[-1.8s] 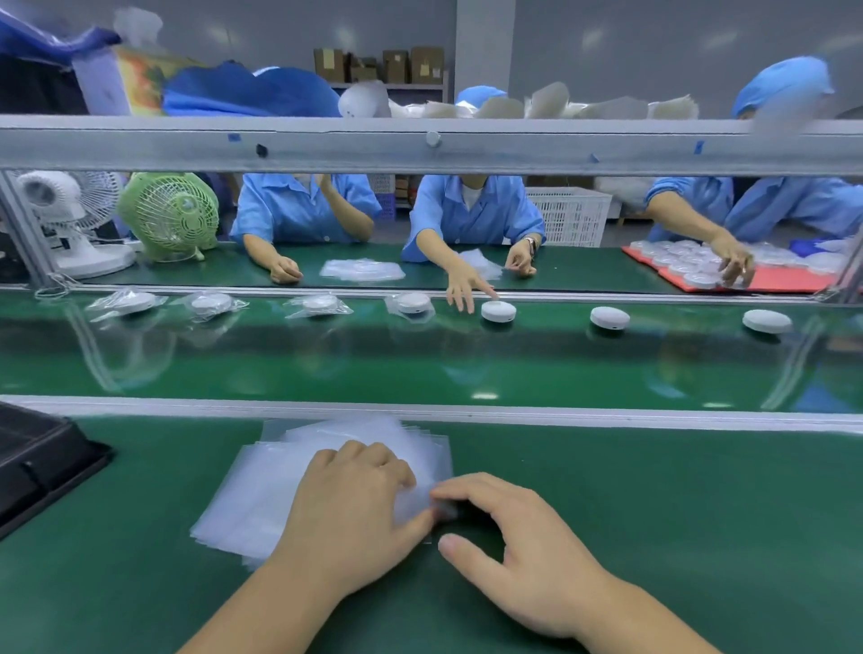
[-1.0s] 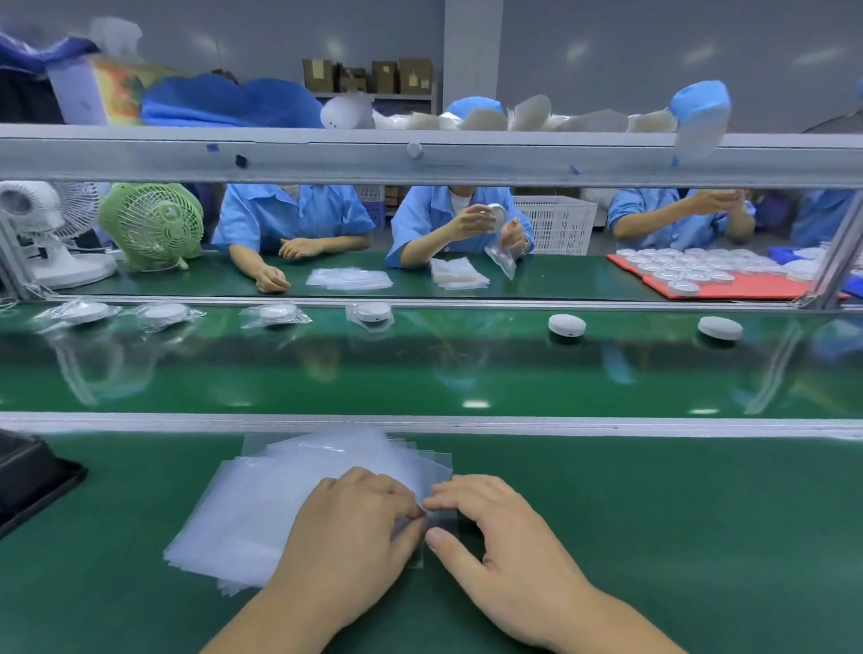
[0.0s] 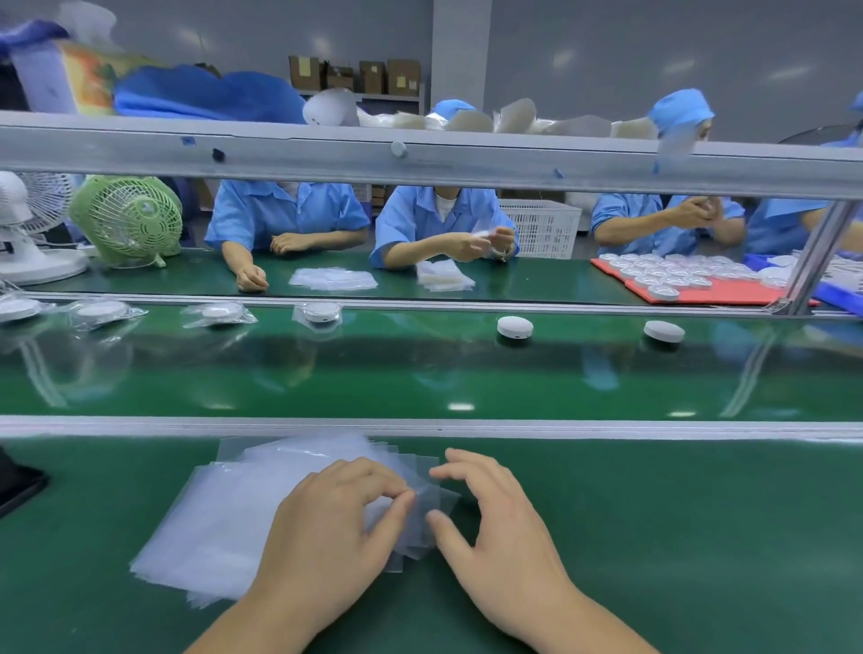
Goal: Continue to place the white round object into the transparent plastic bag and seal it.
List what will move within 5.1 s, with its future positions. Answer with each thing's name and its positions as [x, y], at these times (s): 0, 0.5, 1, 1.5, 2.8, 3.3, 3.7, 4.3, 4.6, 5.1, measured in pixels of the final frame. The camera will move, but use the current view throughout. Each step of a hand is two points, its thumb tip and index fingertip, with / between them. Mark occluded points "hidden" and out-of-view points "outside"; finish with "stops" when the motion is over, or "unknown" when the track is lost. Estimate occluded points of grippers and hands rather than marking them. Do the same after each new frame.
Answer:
transparent plastic bag: [413, 507] [417, 508] [420, 515] [418, 517] [412, 514] [411, 517] [410, 516] [415, 514] [412, 511] [406, 486]
left hand: [407, 495]/[405, 507] [415, 500]/[416, 509] [422, 511]/[426, 516] [419, 508]/[424, 507] [415, 501]/[422, 499] [415, 501]/[420, 500] [426, 506]/[431, 488] [443, 535]/[443, 475] [441, 532]/[443, 474] [440, 534]/[440, 456]
right hand: [431, 518]/[423, 476] [420, 539]/[405, 501] [423, 529]/[402, 498] [422, 531]/[405, 487] [419, 533]/[410, 481] [418, 533]/[409, 484] [422, 533]/[404, 486] [429, 530]/[413, 471] [431, 533]/[412, 472] [434, 538]/[419, 451]

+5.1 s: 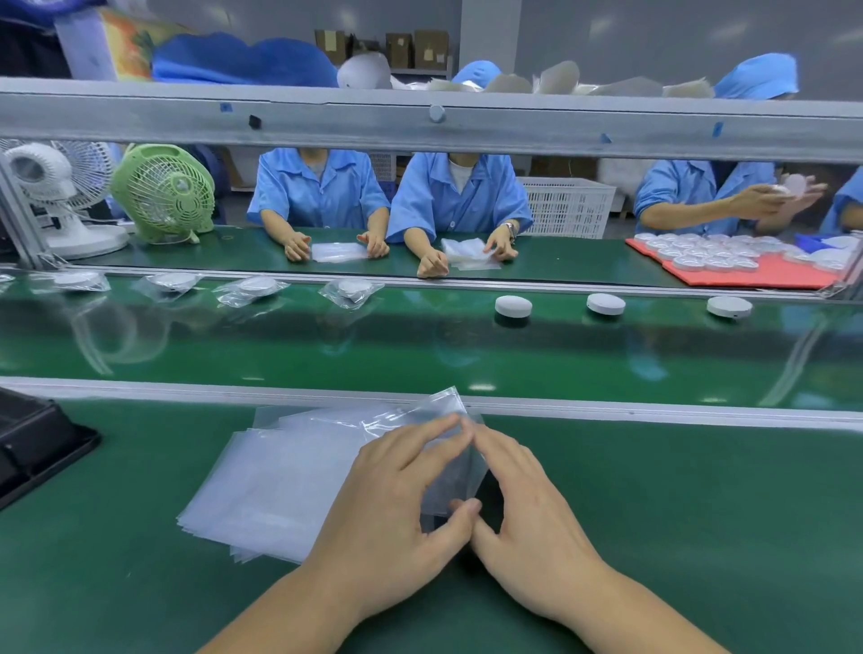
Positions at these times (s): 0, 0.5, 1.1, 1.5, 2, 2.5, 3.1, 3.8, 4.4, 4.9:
transparent plastic bag: [440, 458] [449, 475] [448, 477] [449, 480] [445, 480] [445, 480] [443, 482] stops
left hand: [473, 506]/[474, 430] [472, 503]/[473, 439] [474, 496]/[477, 444] [479, 496]/[482, 448] [473, 489]/[484, 452] [473, 488]/[485, 454] [473, 489]/[482, 457] [471, 489]/[483, 455] [469, 492]/[483, 456] [472, 493]/[493, 464]
right hand: [466, 510]/[453, 424] [466, 505]/[454, 432] [457, 490]/[445, 450] [477, 466]/[449, 451] [476, 467]/[451, 457] [474, 465]/[448, 455] [476, 469]/[450, 461] stops

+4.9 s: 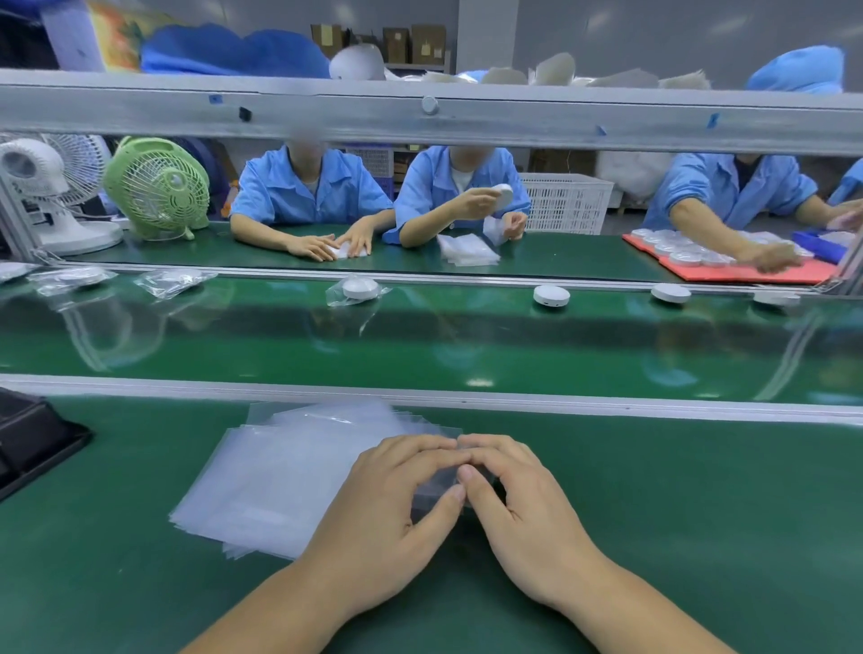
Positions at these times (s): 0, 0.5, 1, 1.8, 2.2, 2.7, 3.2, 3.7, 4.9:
right hand: [467, 468]/[441, 461] [466, 469]/[440, 463] [463, 474]/[438, 468] [462, 477]/[435, 471] [461, 477]/[436, 470] [462, 479]/[437, 475] [459, 478]/[443, 492] [460, 479]/[437, 481] [462, 478]/[438, 476]

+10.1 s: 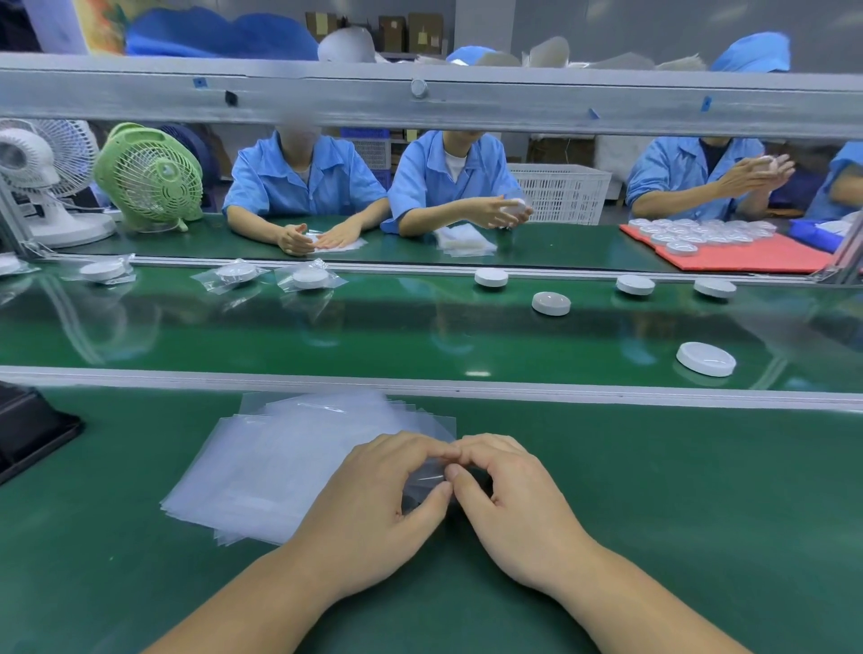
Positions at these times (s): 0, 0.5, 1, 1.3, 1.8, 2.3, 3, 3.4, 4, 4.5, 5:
white round disc: [707, 359] [707, 359] [707, 359] [707, 359] [707, 359] [707, 359] [541, 347] [488, 364] [454, 377] [428, 326] [459, 268]
white round disc: hidden [852, 371] [852, 371] [852, 371] [852, 371] [852, 371] [852, 371] [852, 371] [852, 371] [852, 371] [668, 354]
transparent plastic bag: [423, 477] [425, 478] [436, 476] [448, 471] [457, 474] [453, 468] [439, 443] [420, 432] [457, 427] [439, 344] [447, 268]
left hand: [449, 486]/[464, 456] [449, 486]/[464, 455] [451, 486]/[467, 449] [454, 488]/[465, 438] [452, 478]/[461, 479] [465, 498]/[469, 486] [468, 498]/[470, 505] [436, 457]/[440, 468] [480, 454]/[457, 397] [454, 445]/[451, 402] [463, 416]/[454, 416]
right hand: [452, 467]/[436, 472] [451, 467]/[436, 472] [453, 466]/[433, 461] [464, 451]/[448, 458] [482, 435]/[465, 440] [484, 432]/[468, 425] [541, 361]/[557, 337] [527, 370]/[515, 359] [478, 419]/[470, 417] [481, 350]/[505, 388] [503, 280]/[495, 288]

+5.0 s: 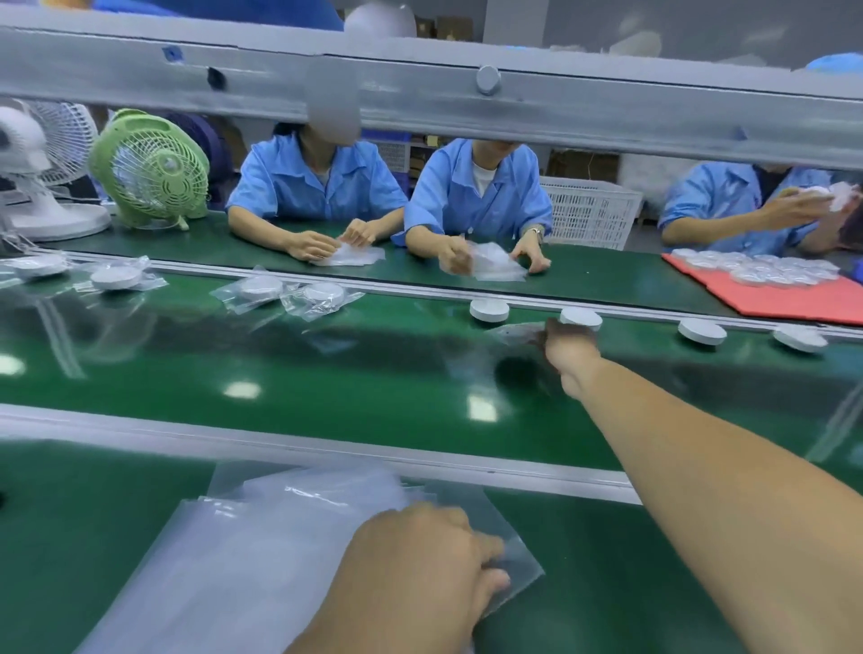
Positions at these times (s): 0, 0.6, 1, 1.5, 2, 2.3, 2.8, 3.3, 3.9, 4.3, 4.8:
white round disc: [520, 337] [521, 363] stops
white round disc: outside [691, 450] [633, 473] outside [717, 597] [563, 367] [532, 369] stops
white round disc: outside outside outside outside outside outside [759, 463] [754, 463] [608, 637] [637, 626] [591, 412]
transparent plastic bag: [507, 340] [518, 367] stops
transparent plastic bag: [479, 542] [498, 575] [535, 589] [675, 621] [730, 606] [562, 372] [531, 368] stops
transparent plastic bag: hidden hidden hidden hidden hidden hidden [468, 580] [486, 563] [486, 546] [550, 569] [538, 390]
left hand: [509, 541]/[492, 529] [480, 509]/[487, 529] [501, 501]/[495, 523] [538, 497]/[532, 476] [515, 444]/[500, 419] [474, 561]/[470, 513] [521, 542]/[515, 529] [506, 529]/[492, 555] [515, 495]/[525, 511] [584, 513]/[594, 473] [514, 566]/[499, 522]
right hand: [546, 323]/[535, 331] [648, 445]/[681, 423] [615, 441]/[604, 418] [549, 499]/[539, 469] [541, 423]/[568, 476] [556, 361]/[540, 357] [712, 451]/[753, 434] [717, 446]/[734, 429] [584, 572]/[542, 536] [580, 535]/[571, 503] [587, 357]/[580, 376]

